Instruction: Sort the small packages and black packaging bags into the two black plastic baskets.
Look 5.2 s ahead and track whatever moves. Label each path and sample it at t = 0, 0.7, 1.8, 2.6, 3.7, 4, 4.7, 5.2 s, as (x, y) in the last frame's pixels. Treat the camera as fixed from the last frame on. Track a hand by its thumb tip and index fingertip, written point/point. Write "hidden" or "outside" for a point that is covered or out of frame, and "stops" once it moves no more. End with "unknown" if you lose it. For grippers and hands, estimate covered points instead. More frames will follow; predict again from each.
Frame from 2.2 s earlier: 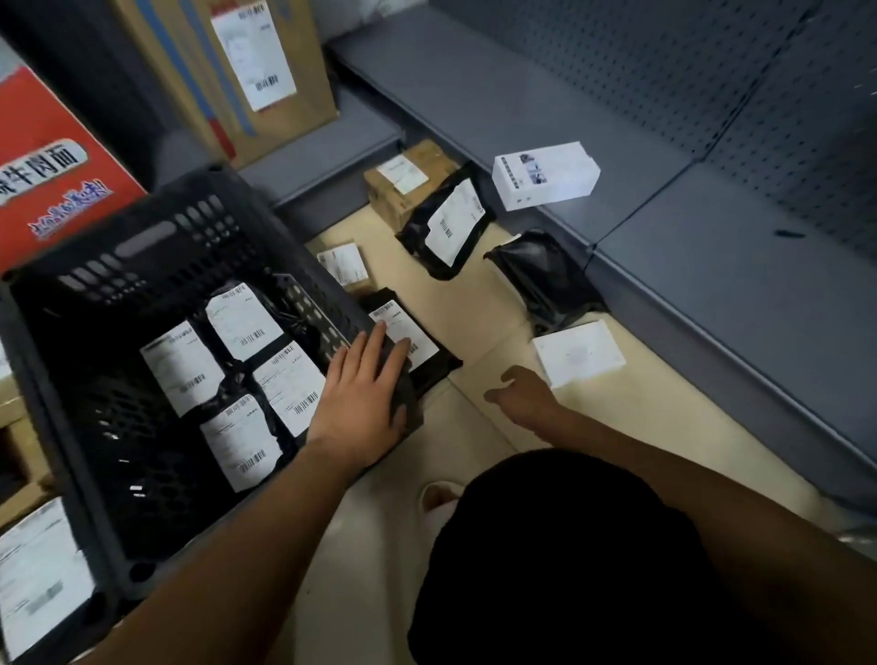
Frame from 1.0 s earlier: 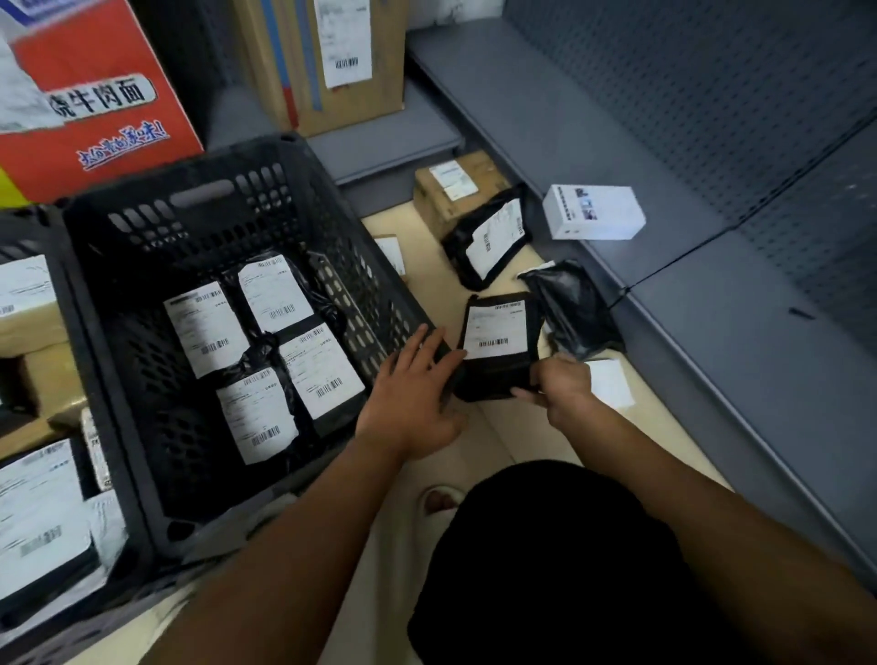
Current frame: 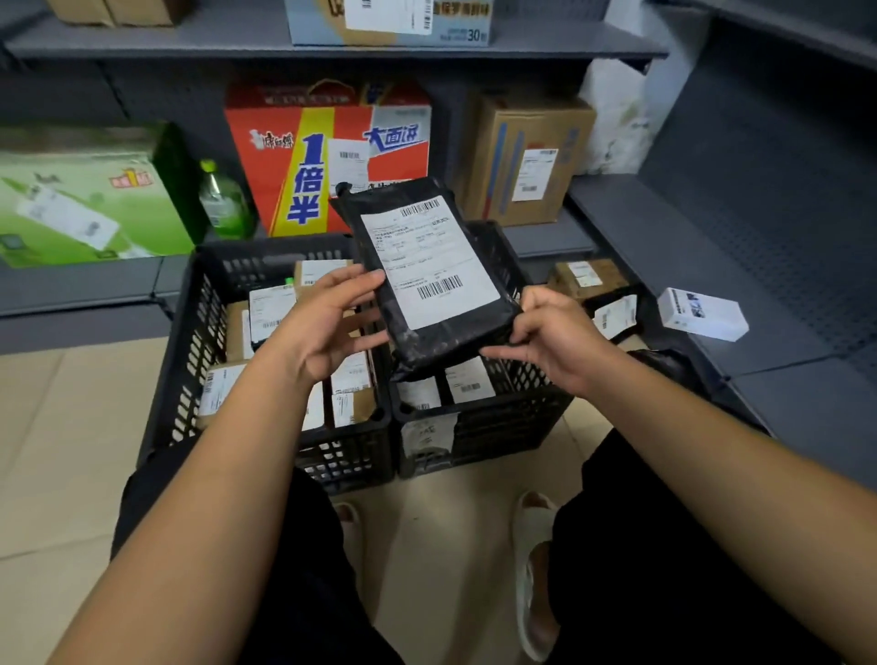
black mailer bag with white label: (429, 273) (465, 307) (417, 389) stops
crinkled black mailer bag with white label: (671, 370) (671, 370) (671, 370) (671, 370) (671, 370) (675, 380) (673, 377) (627, 294)
left hand: (385, 278)/(373, 274) (390, 291)/(372, 288) (388, 336)/(374, 311) (400, 342)/(383, 319) (603, 383)/(605, 348) (596, 393)/(587, 375) (595, 394)/(584, 381) (611, 376)/(607, 361)
right hand: (506, 341)/(533, 323) (470, 309)/(484, 309) (427, 396)/(435, 390) (444, 338)/(448, 336) (663, 447)/(684, 451) (657, 409)/(676, 415) (669, 402)/(676, 398) (683, 306)/(685, 307)

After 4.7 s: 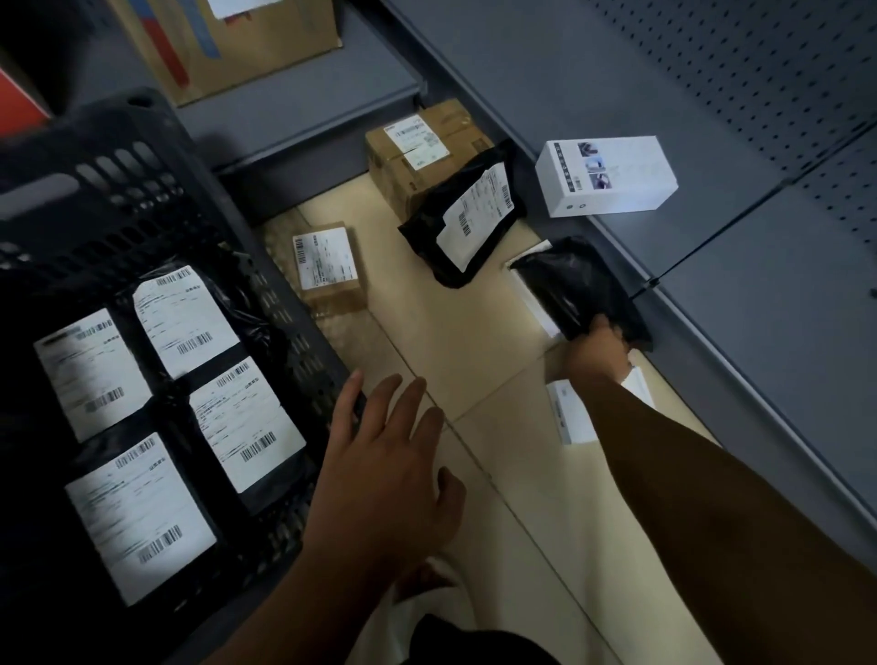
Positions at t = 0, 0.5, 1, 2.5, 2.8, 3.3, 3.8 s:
crinkled black mailer bag with white label: (578, 289) (459, 226) outside outside outside (208, 396) (229, 430)
left hand: (440, 476)/(424, 429) (453, 470)/(447, 408) unknown
right hand: (579, 340)/(587, 325) (582, 247)/(587, 268) unknown

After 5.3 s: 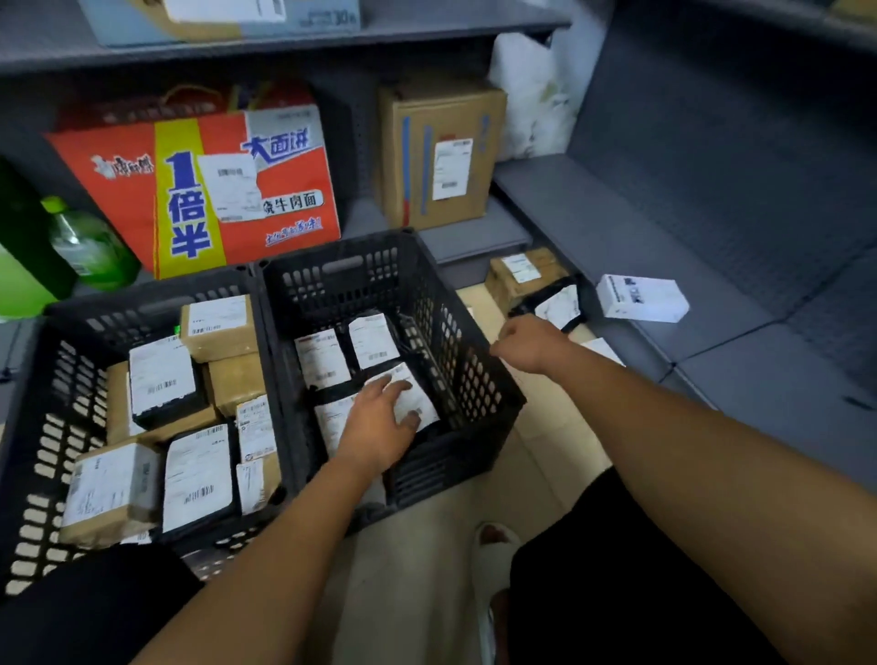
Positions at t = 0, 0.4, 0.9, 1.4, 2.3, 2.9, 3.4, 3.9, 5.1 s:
black mailer bag with curled white label: (555, 306) (555, 306) (555, 306) (556, 304) (535, 306) (324, 330) (283, 255) (386, 296) (323, 347)
left hand: (415, 415)/(407, 387) (506, 412)/(484, 368) (503, 310)/(476, 284) (498, 317)/(486, 300) (451, 313)/(439, 261) (307, 339)/(302, 296) (254, 287)/(250, 286) (266, 319)/(222, 315) (324, 359)/(291, 340)
right hand: (491, 344)/(501, 343) (613, 393)/(624, 392) (534, 356)/(551, 338) (522, 327)/(515, 299) (546, 217)/(545, 227) (333, 270)/(324, 269) (303, 279)/(309, 314) (380, 310)/(403, 314) (330, 377)/(329, 345)

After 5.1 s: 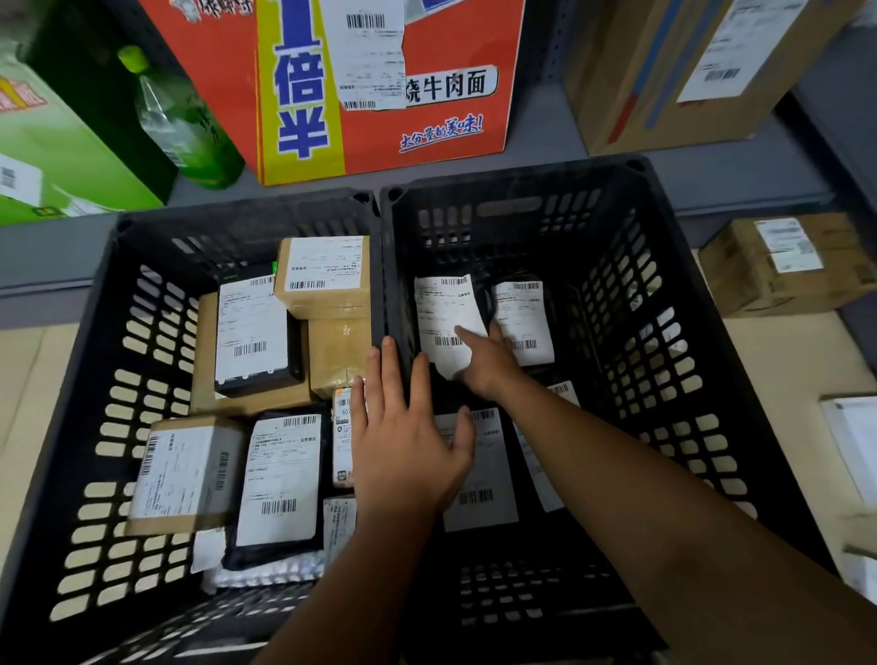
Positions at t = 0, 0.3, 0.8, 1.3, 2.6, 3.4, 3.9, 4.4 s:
flat white box with shipping label: (862, 573) (862, 573) (862, 573) (862, 573) (849, 629) (705, 388) (398, 359) (377, 368)
left hand: (464, 404)/(416, 348) (461, 408)/(417, 354) (459, 405)/(417, 349) (555, 436)/(505, 364) (844, 634)/(806, 537) (525, 334)/(548, 322) (212, 366)/(220, 322) (253, 432)/(273, 398)
right hand: (454, 376)/(459, 324) (449, 374)/(447, 331) (449, 398)/(429, 359) (851, 381)/(818, 356) (785, 642)/(811, 603) outside (421, 510)/(420, 479) (384, 518)/(395, 489)

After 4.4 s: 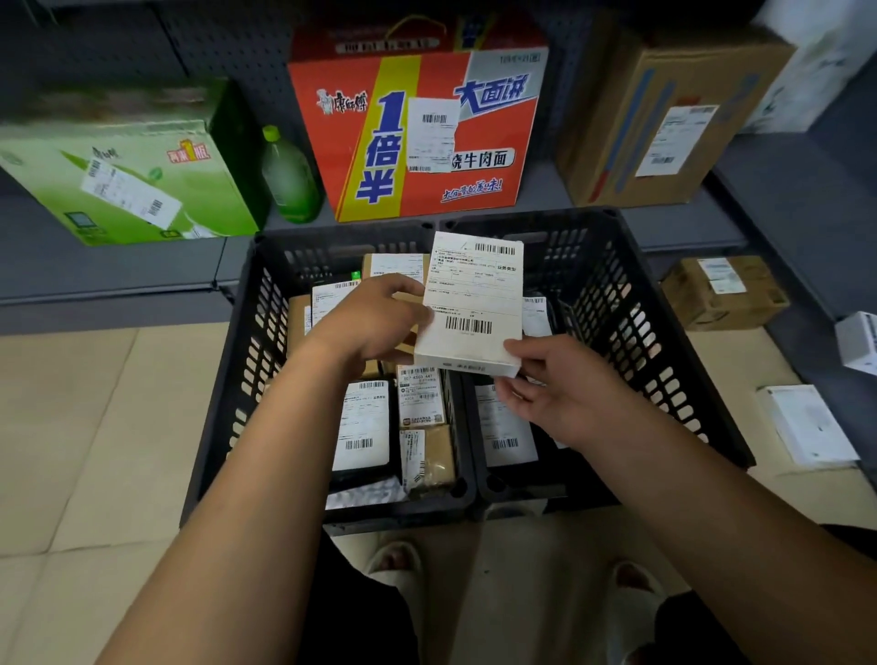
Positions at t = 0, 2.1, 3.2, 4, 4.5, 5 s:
flat white box with shipping label: (471, 303) (412, 339) hidden hidden hidden (417, 333)
long white box with printed pictures: (859, 343) (859, 343) (859, 343) outside (831, 333) (617, 295)
left hand: (427, 312)/(432, 301) (377, 344)/(371, 338) (788, 406)/(773, 359) (757, 401)/(761, 391) (778, 410)/(775, 382) (584, 299)/(566, 298)
right hand: (496, 353)/(497, 345) (539, 363)/(536, 358) outside (845, 372)/outside outside (741, 235)/(750, 235)

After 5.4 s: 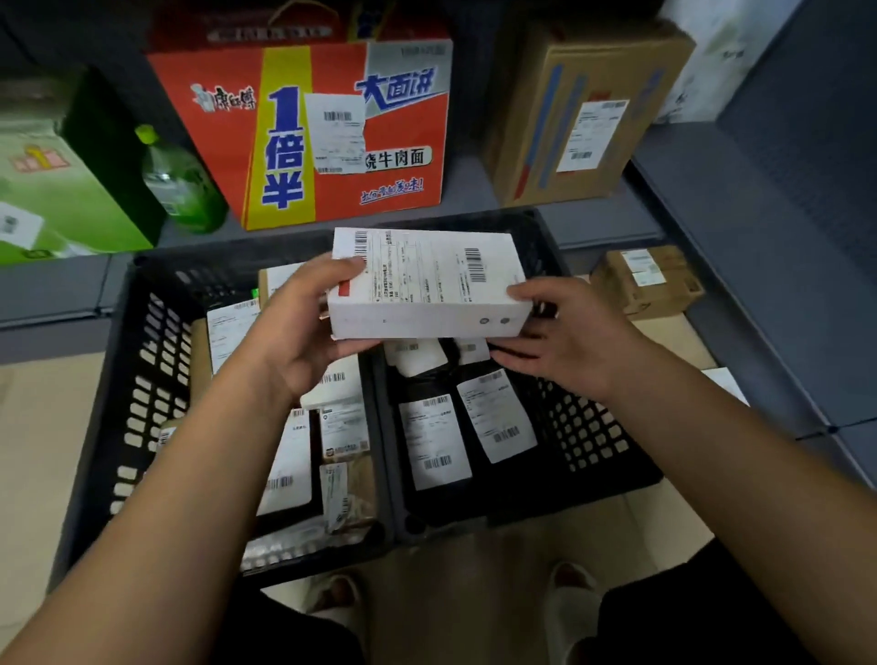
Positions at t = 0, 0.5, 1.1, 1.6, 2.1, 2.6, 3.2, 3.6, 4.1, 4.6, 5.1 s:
long white box with printed pictures: (428, 282) (426, 329) (509, 346) (481, 314) (459, 325) (458, 323) (464, 315) (462, 316) (462, 326) stops
left hand: (365, 269)/(369, 260) (387, 297)/(385, 274) (424, 377)/(380, 328) (428, 383)/(393, 341) (426, 385)/(396, 353) (424, 388)/(397, 362) stops
right hand: (501, 298)/(503, 288) (453, 400)/(473, 285) (493, 373)/(534, 349) (459, 337)/(509, 320) (448, 344)/(484, 323) (441, 348)/(484, 324) (443, 346)/(490, 321) (443, 348)/(487, 315) (442, 352)/(483, 327) (442, 356)/(487, 328) (473, 293)/(483, 268)

